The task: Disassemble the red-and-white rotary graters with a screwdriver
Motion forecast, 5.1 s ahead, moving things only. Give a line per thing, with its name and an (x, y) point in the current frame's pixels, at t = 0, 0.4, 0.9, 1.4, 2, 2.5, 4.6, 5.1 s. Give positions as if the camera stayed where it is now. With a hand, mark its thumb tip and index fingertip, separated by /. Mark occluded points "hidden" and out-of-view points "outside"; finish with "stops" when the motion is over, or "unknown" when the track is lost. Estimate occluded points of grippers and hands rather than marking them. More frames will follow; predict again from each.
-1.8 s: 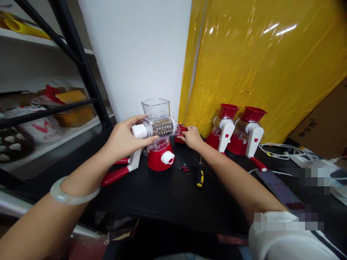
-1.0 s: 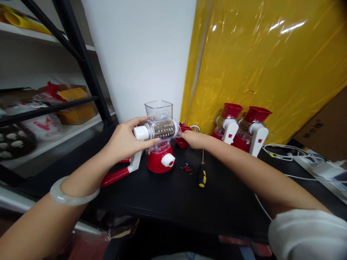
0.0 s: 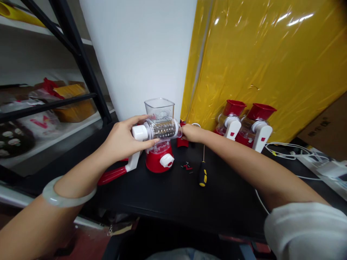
white crank handle with red grip: (133, 156) (134, 156) (138, 158) (142, 154) (116, 148) (128, 161) (156, 177) (156, 177)
perforated steel grater drum: hidden hidden hidden hidden (179, 138) (181, 129) (220, 114) (209, 132)
clear plastic grater housing: (160, 120) (163, 121) (170, 124) (171, 130) (177, 128) (186, 121) hidden (129, 101)
red grater base with white knob: (159, 160) (160, 160) (165, 164) (169, 165) (168, 162) (177, 152) hidden (143, 141)
left hand: (158, 140)/(152, 118) (158, 141)/(153, 119) (162, 146)/(160, 119) (157, 141)/(153, 128) (119, 129)/(119, 133) (120, 136)/(148, 147) unknown
right hand: (183, 138)/(178, 136) (181, 135)/(180, 134) (182, 135)/(179, 135) (175, 148)/(174, 139) (181, 142)/(180, 134) (189, 133)/(190, 128) (209, 108)/(215, 104) (201, 125)/(201, 122)

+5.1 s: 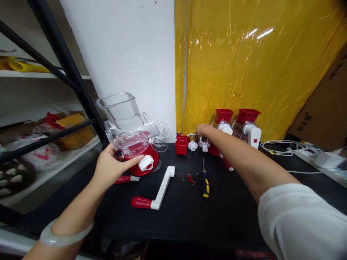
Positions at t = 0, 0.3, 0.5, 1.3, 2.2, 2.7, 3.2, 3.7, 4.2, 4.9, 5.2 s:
clear plastic grater housing: (127, 125) (123, 127) (121, 127) (108, 128) (87, 127) (110, 127) (170, 123) (186, 129) (188, 132) (207, 125) (230, 108)
red grater base with white knob: (143, 160) (142, 162) (140, 163) (136, 167) (124, 165) (134, 166) (167, 159) (178, 166) (180, 168) (182, 163) (144, 147)
left hand: (143, 155)/(131, 138) (141, 160)/(129, 140) (140, 162)/(128, 142) (133, 165)/(124, 146) (119, 164)/(109, 144) (133, 162)/(122, 143) (175, 154)/(157, 139) (182, 164)/(185, 146) (183, 169)/(184, 146) (188, 161)/(190, 144) (145, 146)/(142, 132)
right hand: (197, 134)/(197, 131) (197, 136)/(197, 134) (196, 135)/(197, 134) (171, 153)/(171, 143) (152, 133)/(160, 125) (153, 130)/(161, 123) (162, 117)/(174, 91) (187, 111)/(189, 98) (190, 119)/(193, 101) (220, 112)/(203, 102) (244, 90)/(232, 89)

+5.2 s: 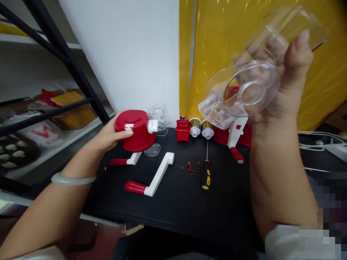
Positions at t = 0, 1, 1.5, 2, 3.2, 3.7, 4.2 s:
clear plastic grater housing: (255, 76) (249, 86) (266, 91) (293, 120) (277, 134) (314, 127) (291, 134)
red grater base with white knob: (136, 130) (119, 142) (122, 137) (122, 140) stops
left hand: (135, 129)/(134, 113) (123, 136)/(110, 130) (112, 142)/(128, 125) (109, 140)/(129, 128) (115, 127)/(118, 107) (159, 166)/(160, 155) (167, 169)/(161, 166)
right hand: (292, 34)/(267, 36) (271, 51)/(273, 44) (277, 56)/(287, 37) (285, 100)/(290, 72) (290, 125)/(282, 107) (315, 118)/(311, 108) (293, 125)/(293, 114)

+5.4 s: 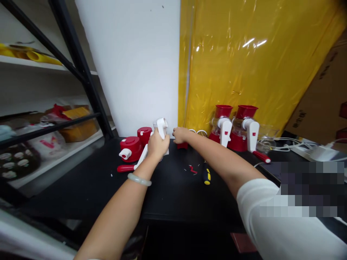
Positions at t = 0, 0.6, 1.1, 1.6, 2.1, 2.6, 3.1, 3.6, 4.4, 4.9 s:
white crank handle with red grip: (160, 134) (159, 134) (159, 133) (159, 134) (169, 137) (180, 142) (175, 140) (176, 145) stops
black and yellow screwdriver: (207, 173) (207, 173) (207, 173) (207, 173) (207, 173) (206, 170) (242, 149) (260, 136) (252, 141) (253, 142)
left hand: (166, 135)/(163, 131) (164, 135)/(162, 131) (164, 135)/(161, 131) (164, 135)/(161, 131) (172, 138)/(170, 133) (181, 144)/(179, 138) (179, 142)/(177, 138) (186, 141)/(182, 140) (187, 141)/(181, 141) (187, 141)/(180, 144)
right hand: (174, 141)/(173, 136) (174, 144)/(172, 145) (174, 143)/(172, 144) (174, 144)/(171, 143) (197, 155)/(201, 150) (200, 168)/(208, 160) (236, 152)/(238, 149) (279, 129)/(264, 133) (275, 135)/(257, 139) (275, 137)/(258, 139)

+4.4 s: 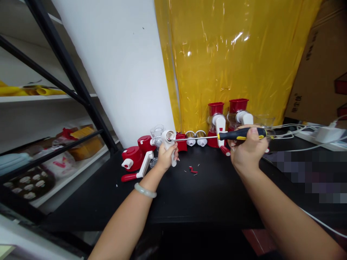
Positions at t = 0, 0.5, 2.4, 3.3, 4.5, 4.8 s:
white crank handle with red grip: (170, 147) (170, 147) (159, 145) (174, 151) (172, 154) (171, 153)
black and yellow screwdriver: (239, 134) (240, 135) (231, 132) (230, 132) (222, 135) (221, 137)
left hand: (179, 144)/(175, 144) (179, 143)/(175, 147) (169, 140)/(163, 140) (178, 151)/(178, 146) (177, 153)/(176, 150) (177, 153)/(176, 149)
right hand: (254, 125)/(241, 131) (254, 127)/(242, 131) (241, 122)/(234, 128) (239, 121)/(232, 128) (226, 130)/(227, 126) (228, 125)/(228, 137)

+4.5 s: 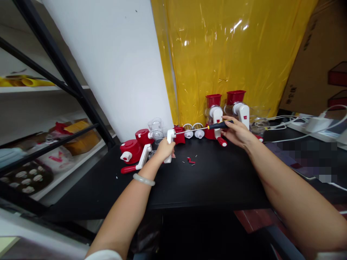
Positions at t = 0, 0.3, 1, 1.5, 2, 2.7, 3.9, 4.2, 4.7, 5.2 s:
left hand: (174, 145)/(174, 142) (174, 145)/(173, 142) (177, 147)/(176, 143) (176, 146)/(175, 142) (175, 144)/(174, 140) (175, 145)/(175, 141) (177, 147)/(177, 143) (176, 146)/(176, 143) (178, 148)/(177, 144) (180, 150)/(179, 146)
right hand: (223, 122)/(223, 118) (224, 117)/(224, 129) (227, 116)/(226, 126) (224, 119)/(226, 121) (225, 116)/(226, 123) (224, 117)/(226, 120) (227, 115)/(227, 123) (226, 118)/(228, 119) (226, 115)/(228, 121) (229, 115)/(230, 122)

